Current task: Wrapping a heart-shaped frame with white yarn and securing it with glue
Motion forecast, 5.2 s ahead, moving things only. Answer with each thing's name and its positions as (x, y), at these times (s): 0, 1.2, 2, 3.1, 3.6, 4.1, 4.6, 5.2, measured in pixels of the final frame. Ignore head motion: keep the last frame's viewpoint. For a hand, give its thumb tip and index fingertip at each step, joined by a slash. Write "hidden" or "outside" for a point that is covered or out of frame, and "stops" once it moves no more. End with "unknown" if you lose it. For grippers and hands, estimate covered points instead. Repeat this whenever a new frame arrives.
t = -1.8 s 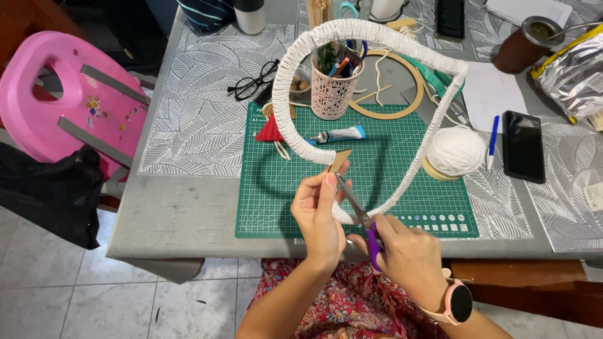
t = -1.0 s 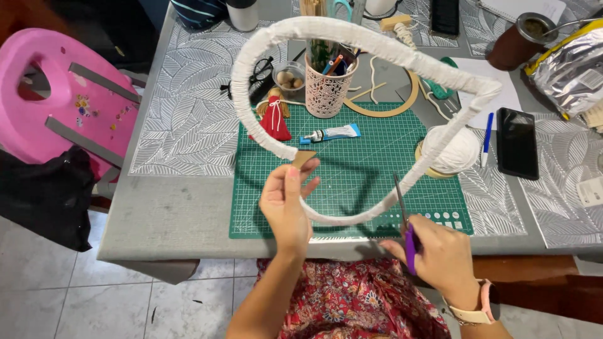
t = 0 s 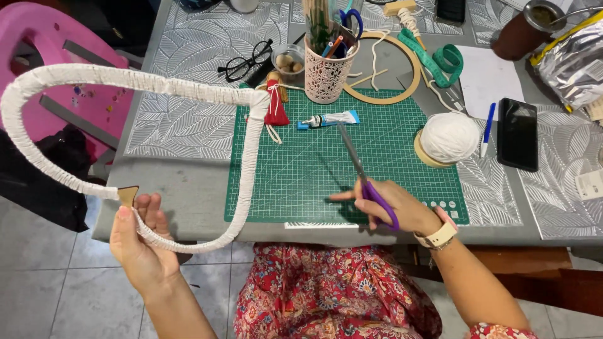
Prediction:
heart-shaped frame wrapped in white yarn: (146, 151) (371, 177) (372, 188) stops
purple-handled scissors: (364, 181) (405, 222) (369, 193) (368, 196) stops
left hand: (123, 210)/(134, 204) (324, 181)/(323, 181) (310, 155)/(322, 163) (316, 175)/(321, 171) (318, 186)/(320, 180) (317, 187)/(321, 181) (324, 190)/(322, 183) (323, 188)/(322, 183)
right hand: (353, 202)/(364, 205) (379, 237)/(402, 226) (367, 205)/(384, 180) (413, 196)/(387, 178) (422, 201)/(389, 178) stops

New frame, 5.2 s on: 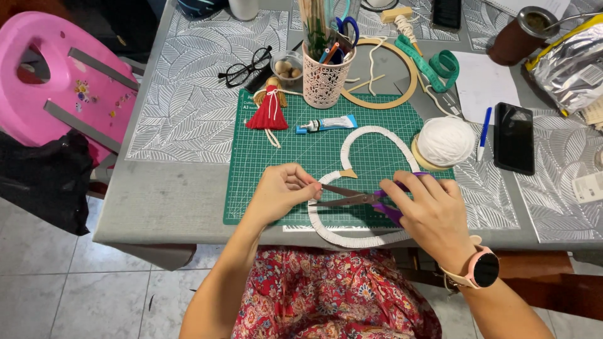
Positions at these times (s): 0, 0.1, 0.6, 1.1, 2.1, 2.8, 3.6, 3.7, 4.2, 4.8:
heart-shaped frame wrapped in white yarn: (369, 190) (369, 190) (369, 190) (369, 190) (369, 190) (444, 176) (356, 194) (351, 199) (353, 193) (352, 189)
purple-handled scissors: (366, 199) (365, 199) (366, 197) (413, 182) (494, 201) stops
left hand: (319, 190)/(318, 185) (320, 190)/(318, 185) (306, 176)/(317, 168) (243, 210)/(247, 204) (160, 265)/(160, 262) (172, 247)/(170, 247) (227, 223)/(224, 220) (264, 228)/(252, 233) (302, 229)/(301, 223) (296, 211)/(293, 205)
right hand: (418, 201)/(387, 182) (418, 201)/(387, 183) (417, 202)/(387, 178) (400, 205)/(425, 190) (388, 256)/(385, 227) (499, 209)/(500, 190) (401, 208)/(401, 188) (414, 205)/(415, 187) (450, 98)/(456, 104) (412, 137)/(418, 135)

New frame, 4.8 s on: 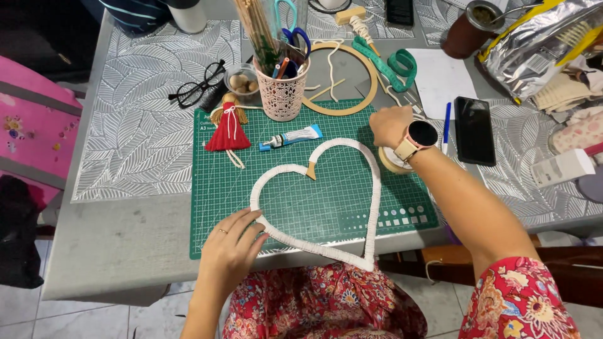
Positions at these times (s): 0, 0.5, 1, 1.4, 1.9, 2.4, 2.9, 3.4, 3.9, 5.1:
heart-shaped frame wrapped in white yarn: (322, 202) (324, 204) (324, 204) (324, 204) (324, 204) (324, 204) (324, 204) (324, 204) (324, 204) (319, 187)
loose strand of white yarn: hidden hidden hidden (364, 149) (333, 142) (299, 182) (334, 175) (317, 187) (331, 186) (328, 196)
left hand: (266, 234)/(262, 228) (288, 224)/(284, 217) (313, 192)/(317, 179) (376, 170)/(374, 138) (259, 163)/(269, 182) (210, 166)/(225, 183) (272, 169)/(260, 175) (246, 147)/(237, 148) (337, 139)/(340, 127) (291, 162)/(291, 150)
right hand: (379, 138)/(384, 136) (373, 145)/(377, 135) (360, 150)/(366, 147) (366, 155)/(364, 146) (402, 130)/(402, 115) (381, 154)/(377, 147) (371, 156)/(370, 151) (343, 177)/(339, 164) (330, 160)/(323, 159) (359, 173)/(356, 167)

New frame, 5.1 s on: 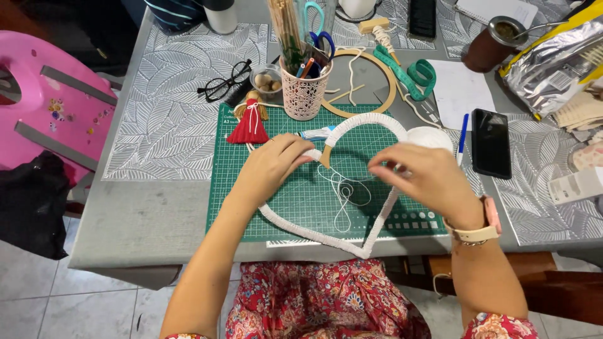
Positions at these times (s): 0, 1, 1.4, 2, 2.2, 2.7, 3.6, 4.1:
heart-shaped frame wrapped in white yarn: (334, 185) (329, 189) (332, 191) (335, 195) (338, 196) (337, 205) (339, 219) (339, 209)
loose strand of white yarn: (343, 193) (348, 192) (350, 192) (347, 197) (348, 197) (344, 200) (346, 130) (353, 124)
left hand: (309, 158)/(311, 147) (302, 162)/(304, 150) (308, 161)/(308, 151) (313, 160)/(314, 152) (314, 163)/(314, 153) (314, 170)/(315, 160) (327, 181)/(323, 171) (322, 174)/(318, 162)
right hand: (374, 173)/(372, 167) (421, 166)/(419, 186) (406, 162)/(399, 161) (381, 178)/(376, 169) (415, 104)/(408, 99) (329, 175)/(328, 165) (373, 89)/(385, 88) (396, 153)/(387, 179)

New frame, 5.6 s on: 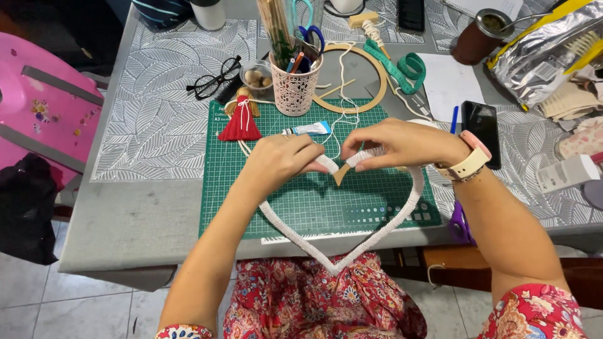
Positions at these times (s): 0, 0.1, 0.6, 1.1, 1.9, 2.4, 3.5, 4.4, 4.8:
loose strand of white yarn: (343, 122) (344, 122) (344, 123) (345, 125) (345, 125) (343, 124) (342, 128) (341, 138) (340, 139)
left hand: (328, 167)/(319, 150) (328, 165)/(320, 146) (324, 186)/(323, 169) (334, 169)/(336, 170) (330, 168)/(332, 171) (329, 167)/(330, 171) (327, 161)/(331, 167) (331, 163)/(332, 171) (329, 168)/(337, 173)
right hand: (355, 170)/(346, 160) (356, 170)/(351, 159) (354, 166)/(349, 154) (359, 171)/(351, 155) (367, 170)/(362, 152) (366, 168)/(362, 151) (361, 203)/(357, 200) (333, 198)/(325, 197) (340, 187)/(337, 186)

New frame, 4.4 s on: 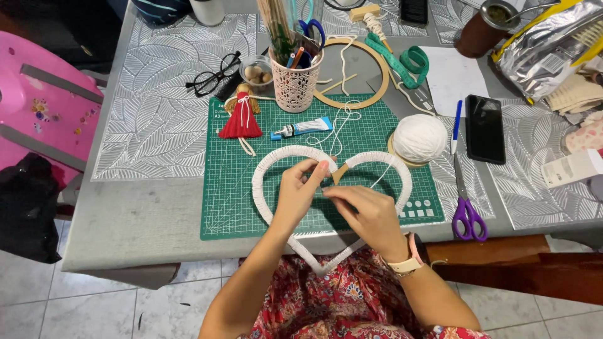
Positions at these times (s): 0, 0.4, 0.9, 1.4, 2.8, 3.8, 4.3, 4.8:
heart-shaped frame wrapped in white yarn: (332, 204) (334, 207) (334, 207) (334, 208) (337, 216) (327, 213) (327, 215) (325, 205)
left hand: (330, 162)/(332, 169) (328, 167)/(336, 171) (335, 184)/(331, 166) (339, 187)/(340, 176) (343, 183)/(345, 177) (328, 181)/(326, 168) (330, 181)/(329, 170) (333, 183)/(332, 177)
right hand: (332, 198)/(324, 196) (339, 186)/(336, 185) (340, 181)/(339, 180) (344, 180)/(343, 178) (342, 150)/(324, 152) (335, 166)/(332, 182) (342, 186)/(349, 184) (335, 173)/(347, 171)

